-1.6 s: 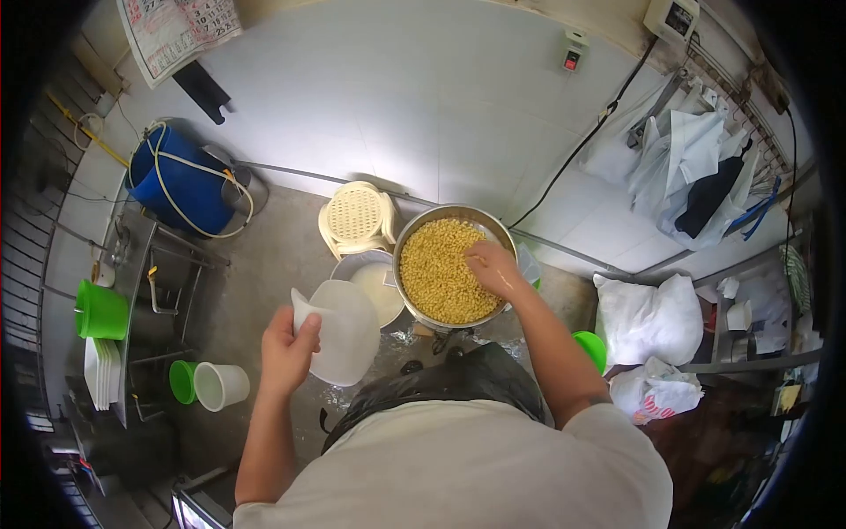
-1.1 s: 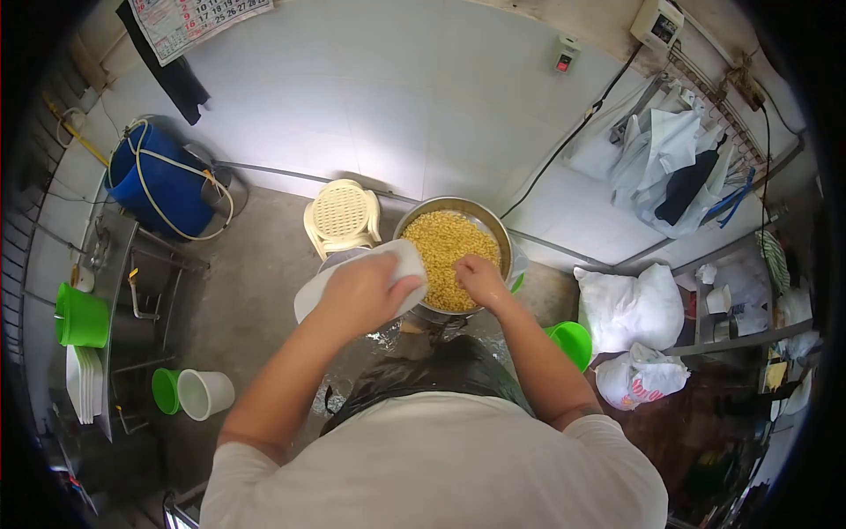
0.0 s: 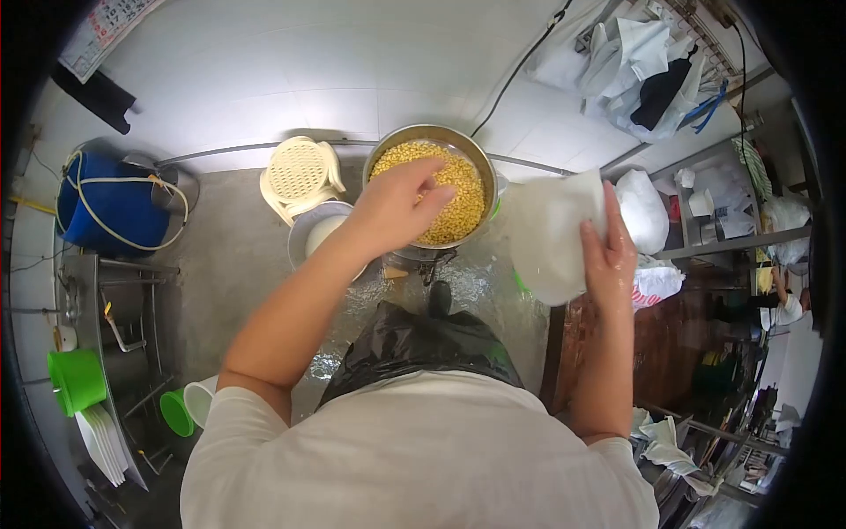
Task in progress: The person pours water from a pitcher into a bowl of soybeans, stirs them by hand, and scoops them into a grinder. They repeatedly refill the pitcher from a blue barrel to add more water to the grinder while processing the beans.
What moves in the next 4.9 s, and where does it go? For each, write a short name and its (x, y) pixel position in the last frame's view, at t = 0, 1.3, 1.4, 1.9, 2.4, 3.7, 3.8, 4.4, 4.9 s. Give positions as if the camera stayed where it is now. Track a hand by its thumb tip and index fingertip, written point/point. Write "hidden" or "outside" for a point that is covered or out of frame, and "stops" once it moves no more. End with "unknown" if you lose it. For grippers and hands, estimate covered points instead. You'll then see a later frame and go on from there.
translucent white plastic pitcher: (558, 238) (585, 252) (575, 246) (547, 221) (526, 405) outside outside outside outside
left hand: (447, 193)/(439, 160) (452, 218)/(445, 179) (453, 216)/(444, 179) (466, 185)/(457, 160) (472, 248)/(464, 215) (554, 443)/(552, 430) (562, 461)/(559, 451) (556, 448)/(554, 441) (568, 526)/(577, 515)
right hand: (586, 221)/(606, 181) (584, 250)/(580, 218) (571, 241)/(564, 210) (554, 242)/(562, 208) (523, 421)/(534, 420) outside outside outside outside

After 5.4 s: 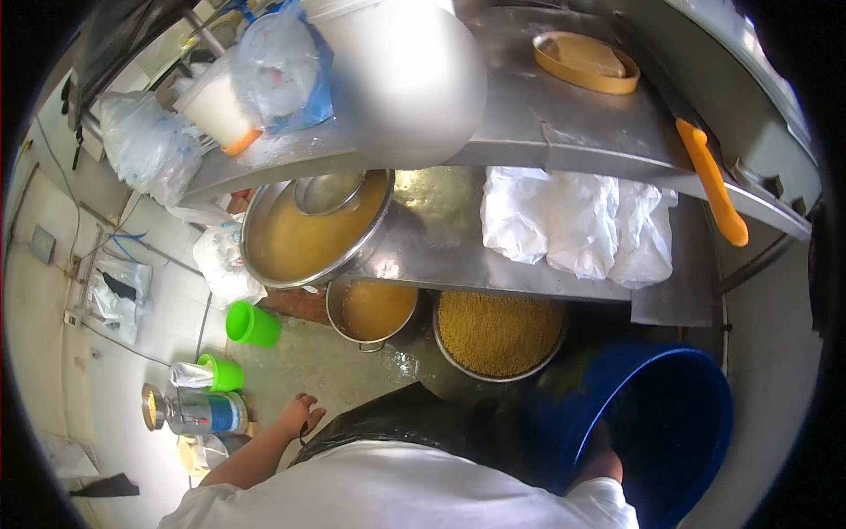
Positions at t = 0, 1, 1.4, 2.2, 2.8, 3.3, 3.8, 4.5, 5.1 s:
translucent white plastic pitcher: (645, 442) (562, 450) (266, 367) (180, 353) (127, 373) (113, 393) stops
left hand: (324, 407)/(315, 397) (262, 401)/(265, 403) (218, 404)/(224, 406) (185, 438)/(192, 445) (151, 425)/(152, 432) stops
right hand: (595, 424)/(600, 424) (548, 473)/(555, 476) (260, 362)/(269, 353) (177, 350)/(181, 346) (121, 366)/(125, 362) (106, 386)/(106, 379) stops

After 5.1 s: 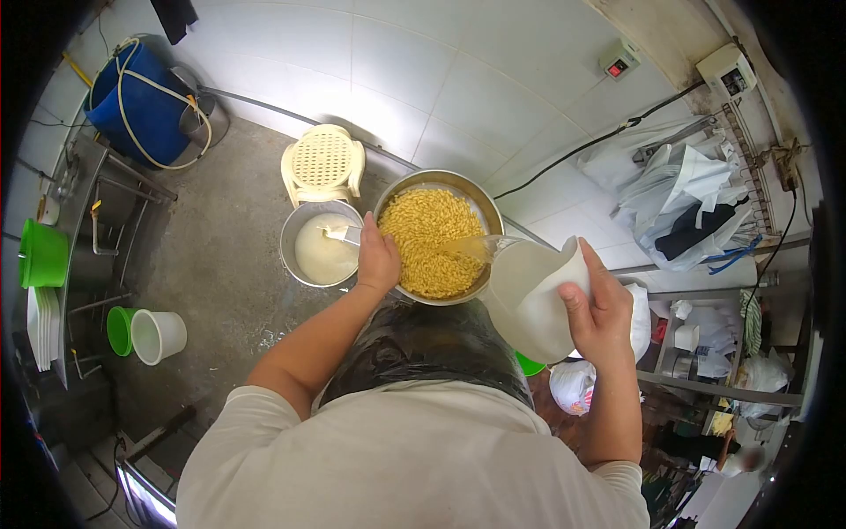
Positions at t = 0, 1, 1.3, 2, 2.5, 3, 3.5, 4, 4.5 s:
translucent white plastic pitcher: (535, 299) (532, 299) (530, 297) (533, 310) (542, 331) (545, 279) (529, 282) (514, 275) (530, 319)
left hand: (388, 233)/(368, 210) (389, 231)/(368, 208) (388, 230)/(368, 206) (394, 230)/(376, 204) (476, 300)/(454, 298) (492, 241)/(490, 231) (451, 247)/(436, 223) (448, 260)/(434, 236) (454, 268)/(449, 262)
right hand: (558, 283)/(582, 239) (554, 278)/(577, 237) (551, 274)/(574, 234) (553, 299)/(576, 259) (554, 330)/(576, 288) (554, 263)/(576, 229) (545, 291)/(572, 248) (541, 299)/(560, 266) (557, 305)/(576, 274)

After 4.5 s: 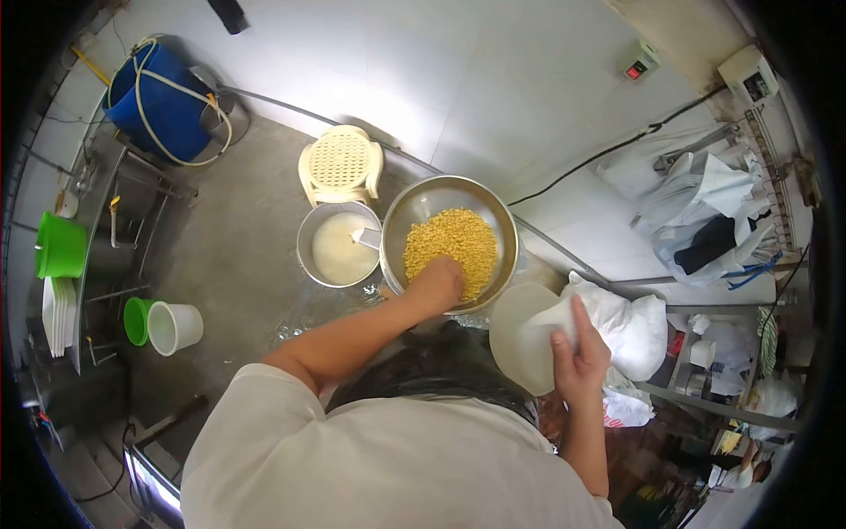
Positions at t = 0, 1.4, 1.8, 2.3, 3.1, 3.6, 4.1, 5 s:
translucent white plastic pitcher: (531, 337) (534, 439) (531, 472) (538, 471) (495, 420) (400, 354) (422, 357) (468, 330)
left hand: (462, 277)/(458, 270) (486, 319)/(483, 297) (485, 350)/(491, 315) (508, 477)/(518, 459) (515, 407)/(520, 371) (452, 306)/(439, 257) (477, 310)/(464, 260) (546, 284)/(530, 233)
right hand: (560, 325)/(583, 292) (527, 446)/(533, 434) (530, 469)/(523, 465) (533, 477)/(526, 475) (480, 465)/(487, 461) (474, 471)/(474, 473) (480, 459)/(477, 462) (470, 462)/(467, 465)

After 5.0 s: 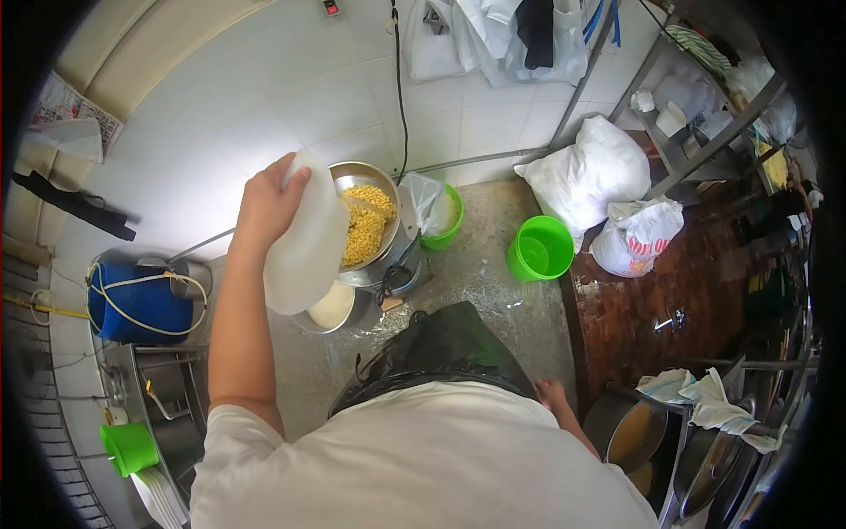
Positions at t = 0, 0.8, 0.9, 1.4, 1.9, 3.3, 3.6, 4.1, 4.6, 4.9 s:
translucent white plastic pitcher: (307, 235) (271, 226) (269, 233) (268, 272) (284, 279) (312, 250) (309, 259) (306, 260) (306, 252) (293, 226)
left hand: (305, 166)/(291, 155) (258, 156)/(245, 152) (254, 165)/(241, 160) (253, 205)/(239, 200) (264, 215)/(253, 199) (300, 201)/(288, 184) (292, 193)/(288, 174) (295, 188)/(292, 172) (297, 179)/(288, 160) (296, 154)/(285, 142)

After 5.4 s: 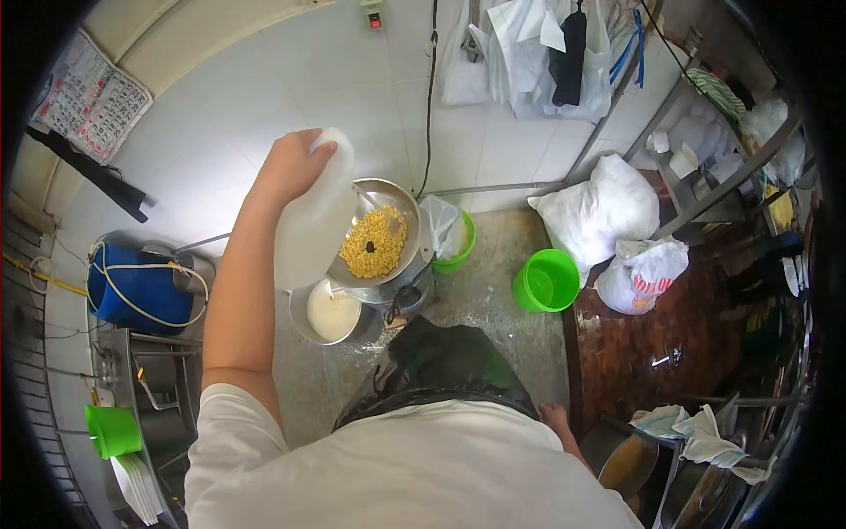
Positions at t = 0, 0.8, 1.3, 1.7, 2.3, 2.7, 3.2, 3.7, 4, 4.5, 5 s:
translucent white plastic pitcher: (315, 214) (302, 268) (265, 275) (262, 274) (299, 265) (292, 259) (262, 270) (290, 224) (406, 196) (458, 278) (436, 249)
left hand: (331, 141)/(317, 130) (313, 202)/(302, 188) (264, 211)/(253, 200) (256, 207)/(245, 196) (312, 201)/(304, 184) (304, 195)/(296, 180) (264, 205)/(253, 191) (267, 185)/(248, 155) (418, 223)/(386, 167) (417, 252)/(410, 231) (427, 256)/(417, 243)
right hand: (538, 401)/(541, 408) (541, 402)/(543, 408) (540, 396)/(542, 402) (540, 395)/(542, 402) (539, 395)/(539, 402) (538, 404)/(540, 406) (537, 395)/(539, 397) (530, 345)/(535, 340) (444, 268)/(467, 213) (475, 260)/(473, 224) (446, 248)/(440, 214)

